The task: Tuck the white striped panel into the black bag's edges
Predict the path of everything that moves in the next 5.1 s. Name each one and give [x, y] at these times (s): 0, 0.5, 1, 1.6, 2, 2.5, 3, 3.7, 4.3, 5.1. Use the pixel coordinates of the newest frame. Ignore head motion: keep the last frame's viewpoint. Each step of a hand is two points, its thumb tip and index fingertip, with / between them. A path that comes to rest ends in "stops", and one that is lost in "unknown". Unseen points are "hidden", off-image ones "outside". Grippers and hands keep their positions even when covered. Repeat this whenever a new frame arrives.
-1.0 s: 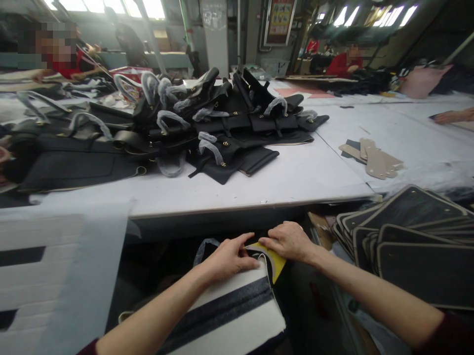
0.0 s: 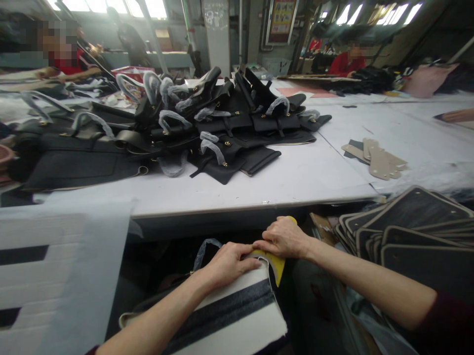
black bag with white striped panel: [222, 314] [222, 313] [221, 311] [222, 311] [221, 313] [216, 318] [213, 321] [221, 313] [228, 309] [217, 314]
yellow forked plastic tool: [277, 255] [276, 257] [276, 258] [276, 264] [276, 269] [273, 276] [273, 285] [278, 249] [271, 246] [259, 245]
left hand: [259, 263]/[258, 265] [259, 262]/[256, 266] [259, 261]/[253, 267] [260, 262]/[255, 269] [262, 265]/[253, 271] [256, 253]/[255, 265] [257, 264]/[266, 262] [259, 264]/[265, 258] [256, 264]/[264, 270] [253, 265]/[261, 267]
right hand: [255, 244]/[272, 244] [255, 238]/[270, 244] [256, 239]/[270, 246] [260, 242]/[270, 248] [261, 247]/[269, 254] [260, 251]/[272, 263] [262, 258]/[274, 276] [272, 252]/[265, 250] [262, 261]/[261, 255] [256, 258]/[257, 257]

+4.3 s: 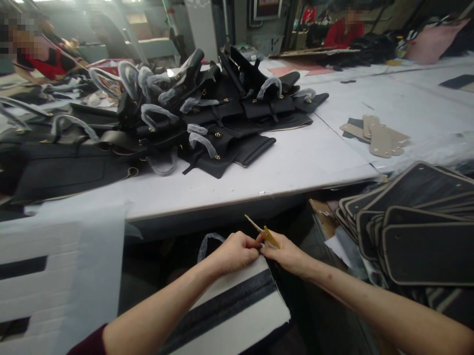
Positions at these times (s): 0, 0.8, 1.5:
black bag with white striped panel: [228, 306] [218, 311] [203, 332]
yellow forked plastic tool: [269, 239] [256, 239] [267, 248]
left hand: [254, 258]/[263, 263] [250, 259]/[260, 260] [150, 275]/[163, 260]

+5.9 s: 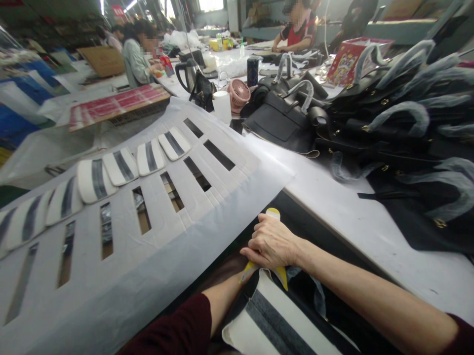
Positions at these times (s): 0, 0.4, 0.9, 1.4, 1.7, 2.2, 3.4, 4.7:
black bag with white striped panel: hidden hidden hidden hidden [280, 337] [284, 339] outside [296, 348]
yellow forked plastic tool: [270, 251] [269, 252] [271, 255] [271, 258] [273, 260] [276, 262] [287, 283] [291, 281]
right hand: [242, 252]/[261, 254] [243, 255]/[261, 255] [245, 254]/[262, 257] [246, 251]/[264, 258] [247, 249]/[265, 258] [250, 248]/[268, 260] [263, 255]/[279, 275] [276, 246]/[290, 277]

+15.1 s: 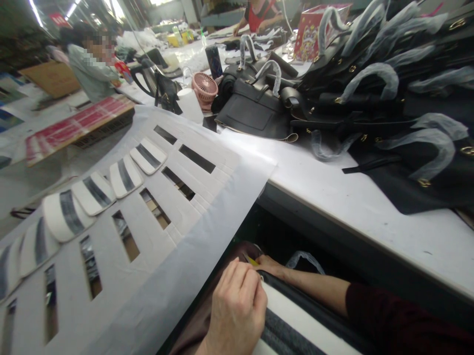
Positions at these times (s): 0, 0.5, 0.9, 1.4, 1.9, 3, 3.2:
black bag with white striped panel: [298, 325] [298, 325] [297, 324] [296, 326] [294, 336] [268, 349] [274, 348]
yellow forked plastic tool: hidden hidden [253, 261] [274, 235] [288, 265] [284, 299] [284, 300]
left hand: [254, 280]/[262, 290] [255, 284]/[264, 291] [258, 290]/[265, 288] [257, 301]/[262, 277] [255, 305]/[261, 277] [244, 277]/[254, 268] [252, 275]/[264, 267]

